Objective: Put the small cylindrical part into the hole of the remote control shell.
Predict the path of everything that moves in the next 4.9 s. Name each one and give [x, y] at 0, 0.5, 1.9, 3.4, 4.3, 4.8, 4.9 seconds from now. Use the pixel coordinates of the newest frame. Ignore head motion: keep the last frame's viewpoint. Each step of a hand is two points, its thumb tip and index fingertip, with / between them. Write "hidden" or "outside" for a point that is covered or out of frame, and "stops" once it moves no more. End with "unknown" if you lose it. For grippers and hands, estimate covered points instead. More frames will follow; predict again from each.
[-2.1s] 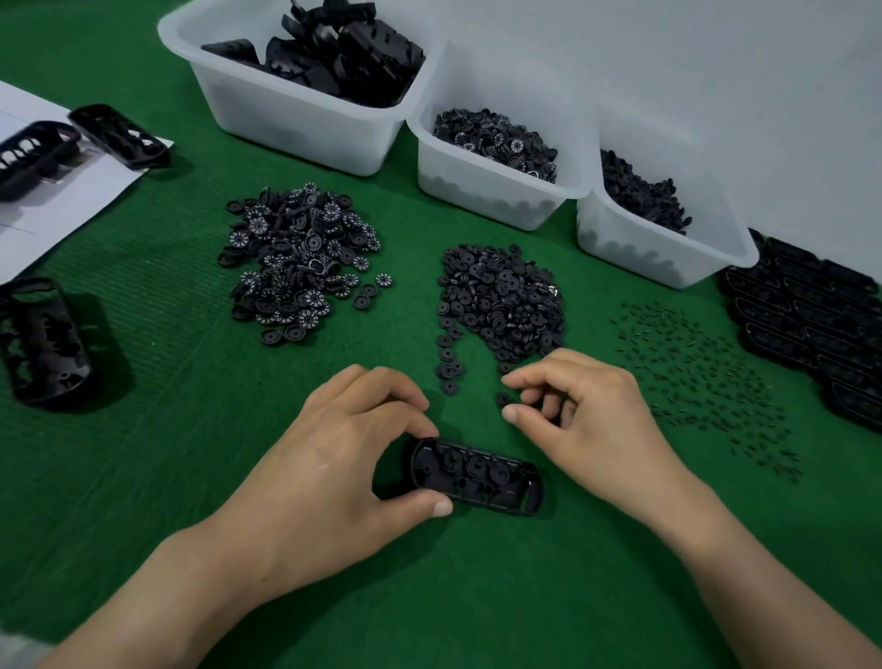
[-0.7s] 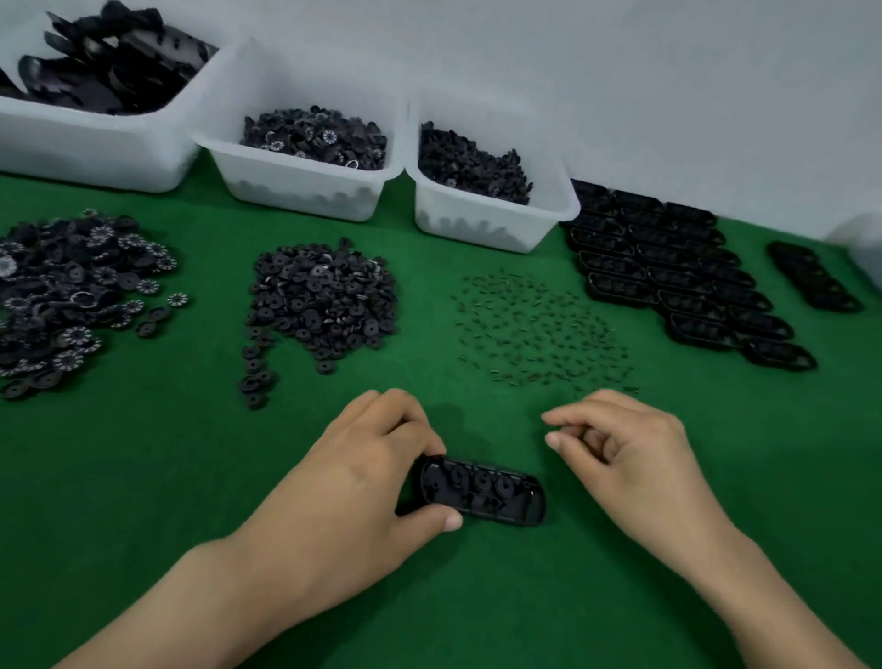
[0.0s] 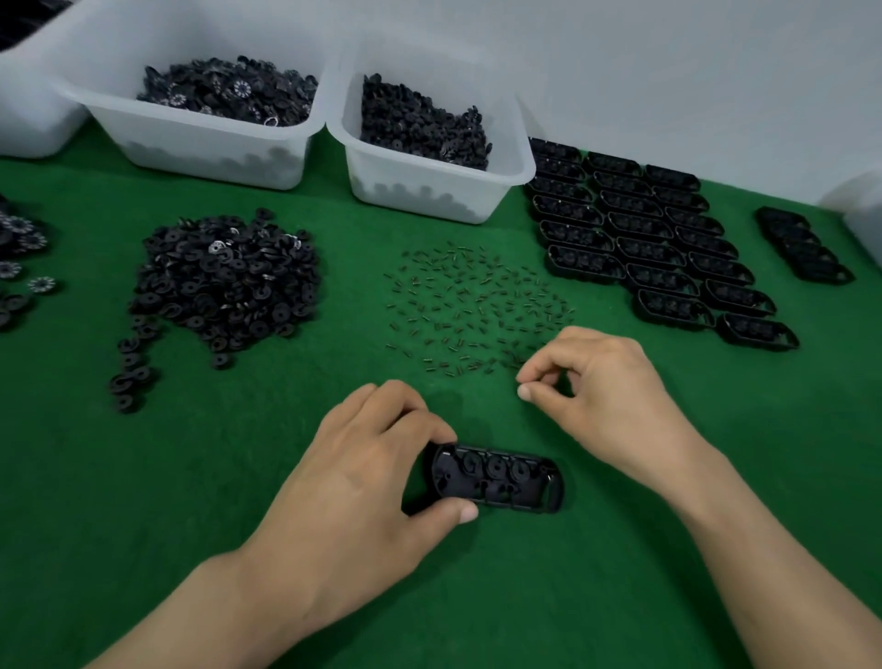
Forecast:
small cylindrical pin: [521, 385] [474, 456] [467, 463] hidden hidden hidden hidden
small cylindrical pin: hidden hidden hidden hidden [540, 375] [516, 440] [512, 457]
right hand: [515, 386]/[513, 389] [477, 449]/[480, 455] [482, 470]/[461, 460] [501, 454]/[501, 458] [541, 375]/[536, 380] [519, 442]/[520, 448] [513, 458]/[514, 459]

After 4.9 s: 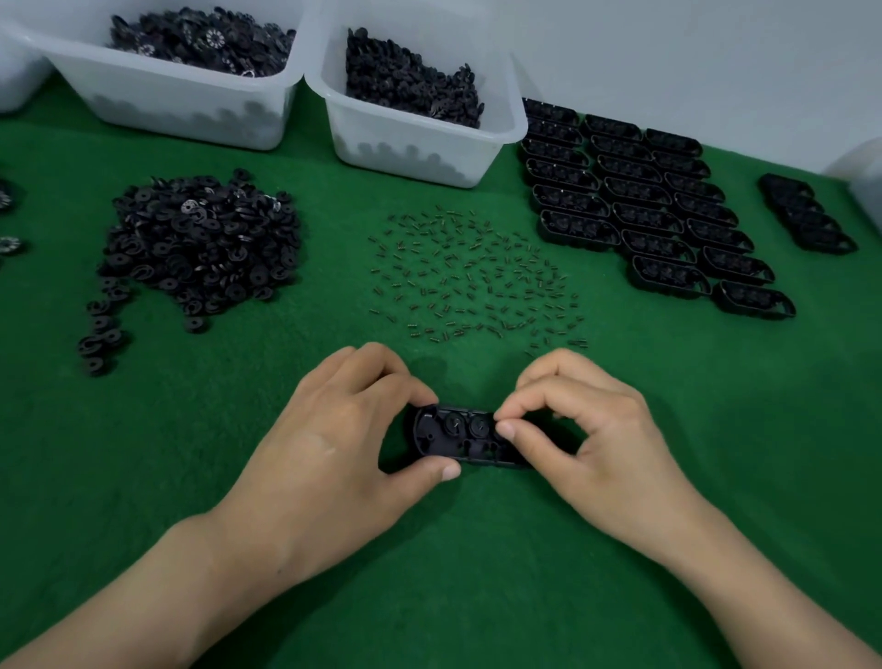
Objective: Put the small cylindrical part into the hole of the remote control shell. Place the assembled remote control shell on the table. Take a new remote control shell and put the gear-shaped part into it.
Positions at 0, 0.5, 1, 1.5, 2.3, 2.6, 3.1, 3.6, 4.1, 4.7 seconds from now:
black remote control shell: [477, 437] [478, 435] [479, 439] [511, 455] [804, 394] [814, 360] [805, 344] [804, 311] hidden hidden
left hand: [469, 465]/[437, 412] [466, 464]/[436, 411] [466, 464]/[436, 410] [477, 479]/[450, 408] [726, 407]/[735, 373] [752, 375]/[758, 346] [738, 372]/[749, 336] [282, 439]/[305, 450] outside outside
right hand: [497, 423]/[498, 423] [504, 424]/[502, 425] [527, 420]/[509, 421] [518, 473]/[524, 457] [764, 404]/[768, 396] [792, 375]/[790, 368] [818, 366]/[815, 347] [355, 471]/[342, 480] outside outside

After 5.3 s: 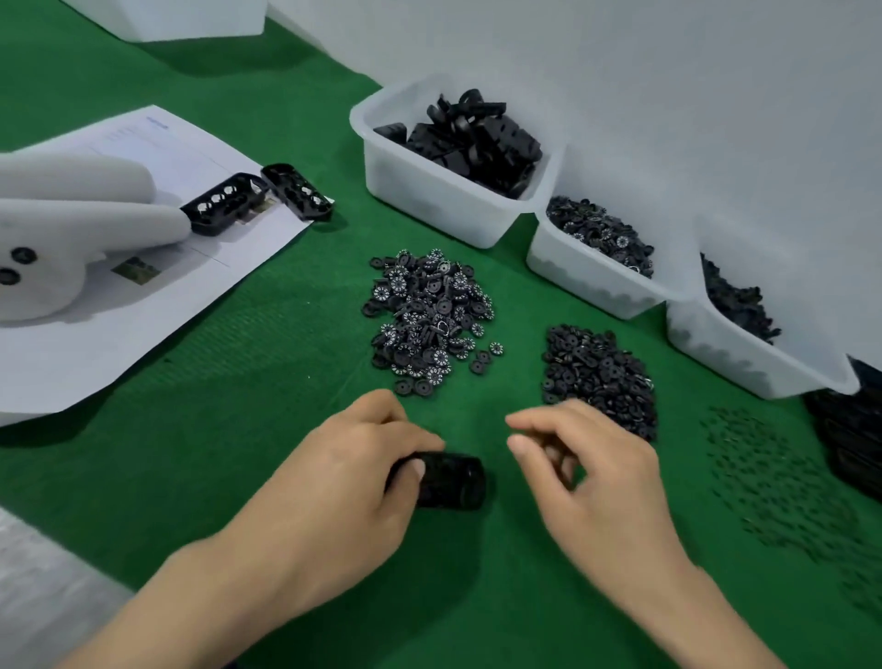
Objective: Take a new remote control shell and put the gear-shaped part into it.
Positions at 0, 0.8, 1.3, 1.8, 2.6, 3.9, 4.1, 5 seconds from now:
black gear wheel with white markings: hidden [456, 408] [467, 428] [417, 462] hidden hidden hidden hidden
black gear wheel with white markings: hidden [438, 411] [438, 411] [438, 411] [440, 411] [427, 474] hidden hidden
black gear wheel with white markings: hidden hidden hidden hidden hidden [446, 409] [447, 409] [448, 477]
left hand: [433, 445]/[465, 430] [418, 523]/[419, 429] [410, 513]/[416, 430] [405, 519]/[404, 446] [409, 517]/[404, 439] [405, 514]/[397, 455] stops
right hand: [505, 433]/[502, 431] [471, 422]/[451, 389] [465, 440]/[462, 424] [421, 469]/[414, 460] [442, 403]/[437, 393] [431, 475]/[430, 471] [450, 412]/[447, 399] [451, 480]/[447, 474]

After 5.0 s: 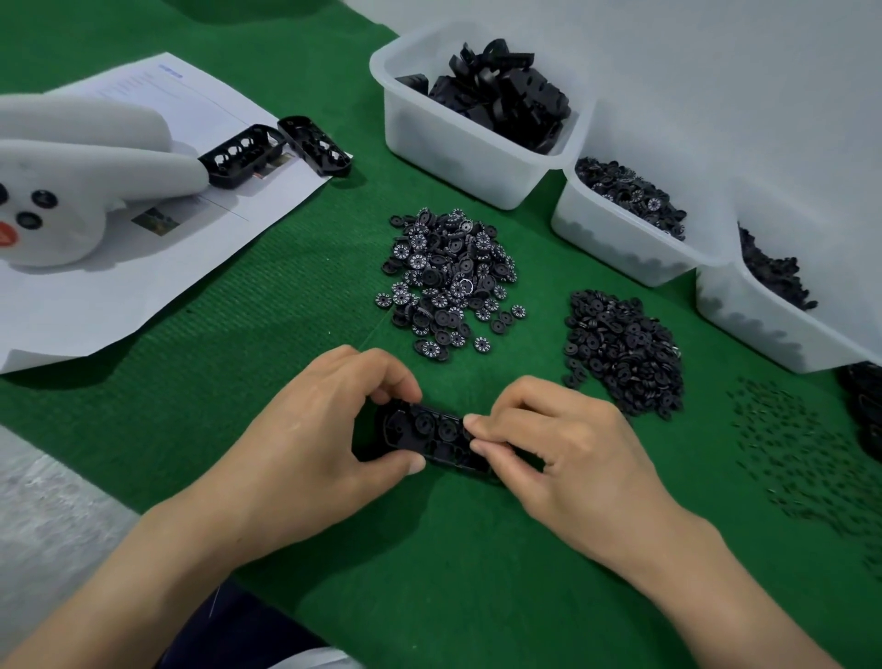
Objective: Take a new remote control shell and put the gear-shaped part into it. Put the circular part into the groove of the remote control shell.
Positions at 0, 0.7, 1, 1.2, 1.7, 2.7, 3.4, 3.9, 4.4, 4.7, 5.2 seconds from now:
black remote control shell: [444, 439] [445, 442] [446, 444] [476, 457] [616, 504] [592, 508] stops
black circular disc: hidden hidden hidden hidden hidden hidden hidden [595, 448] [599, 496] [589, 498] hidden
black circular disc: hidden hidden hidden hidden hidden hidden hidden [593, 410] [593, 410] [593, 410] [574, 413]
left hand: [428, 468]/[426, 407] [428, 469]/[424, 411] [429, 470]/[431, 410] [463, 479]/[468, 425] [599, 530]/[617, 469] [597, 551]/[571, 473] [587, 544]/[568, 472] stops
right hand: [473, 437]/[468, 432] [480, 445]/[471, 428] [500, 440]/[471, 437] [591, 436]/[587, 430] [621, 451]/[619, 443] [582, 484]/[576, 476] [578, 427]/[567, 400] [591, 457]/[588, 443] [600, 499]/[589, 491] [595, 496]/[588, 495] [569, 415]/[563, 413]

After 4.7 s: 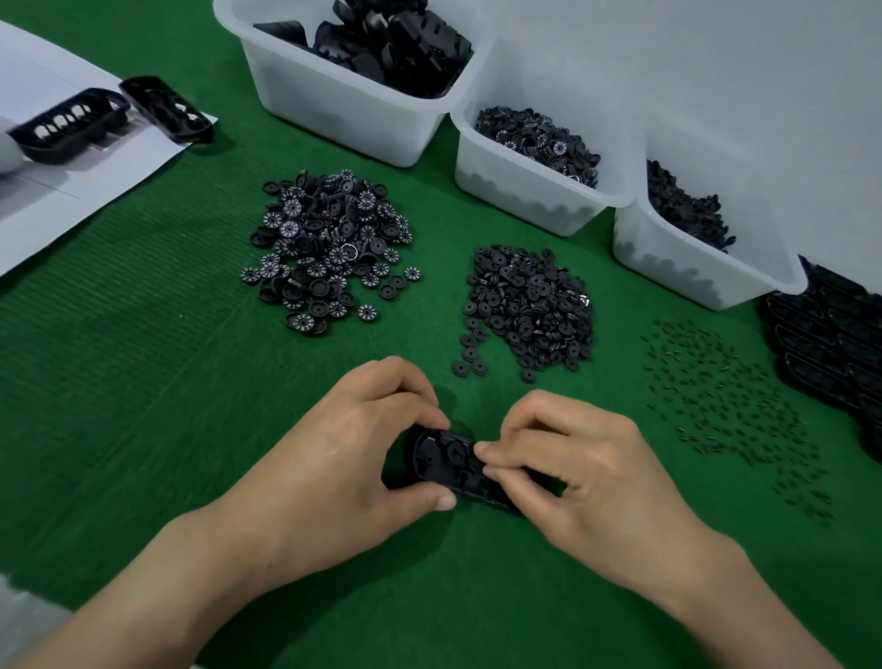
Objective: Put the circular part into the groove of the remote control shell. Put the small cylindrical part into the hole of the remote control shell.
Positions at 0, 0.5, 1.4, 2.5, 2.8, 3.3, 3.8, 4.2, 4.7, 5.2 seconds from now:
black remote control shell: [474, 470] [477, 473] [475, 471] [512, 480] [656, 554] [716, 548] [714, 541] [708, 538] [709, 536] [715, 541]
black circular disc: [480, 368] [468, 375] [506, 465] hidden hidden hidden hidden hidden hidden hidden
small cylindrical pin: hidden hidden hidden hidden hidden [697, 425] [683, 417] [684, 508] [683, 516] hidden
left hand: [467, 507]/[459, 436] [465, 506]/[457, 433] [470, 505]/[459, 438] [506, 514]/[491, 441] [668, 589]/[643, 504] [711, 584]/[680, 515] [721, 585]/[678, 502] [716, 580]/[675, 505] [713, 574]/[674, 506] [719, 579]/[675, 505]
right hand: [484, 458]/[480, 458] [466, 377]/[458, 376] [510, 465]/[500, 442] [585, 477]/[565, 463] [709, 532]/[696, 511] [698, 429]/[690, 419] [684, 412]/[683, 422] [690, 508]/[685, 506] [689, 513]/[683, 518] [688, 419]/[679, 422]

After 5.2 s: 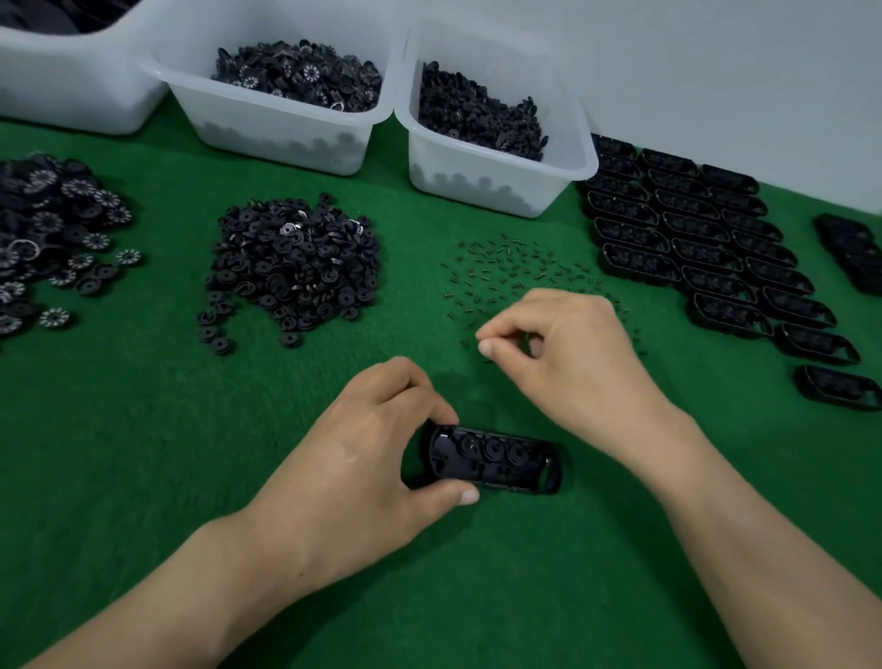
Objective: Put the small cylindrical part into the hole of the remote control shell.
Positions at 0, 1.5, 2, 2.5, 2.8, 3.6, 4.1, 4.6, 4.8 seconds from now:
black remote control shell: [495, 461] [495, 461] [495, 461] [493, 460] [493, 459] [504, 471] [666, 515] [863, 486] [880, 459]
small cylindrical pin: hidden [495, 360] [526, 405] [517, 450] [516, 451] hidden hidden hidden hidden
left hand: [488, 502]/[463, 434] [487, 502]/[466, 436] [485, 500]/[465, 438] [485, 498]/[463, 440] [484, 499]/[462, 437] [506, 524]/[473, 451] [617, 545]/[639, 489] [822, 505]/[829, 451] [840, 478]/[848, 426]
right hand: [478, 339]/[472, 344] [503, 358]/[488, 350] [525, 413]/[526, 419] [513, 456]/[513, 451] [517, 452]/[513, 449] [537, 503]/[543, 488] [702, 546]/[710, 545] [869, 508]/[880, 503] outside

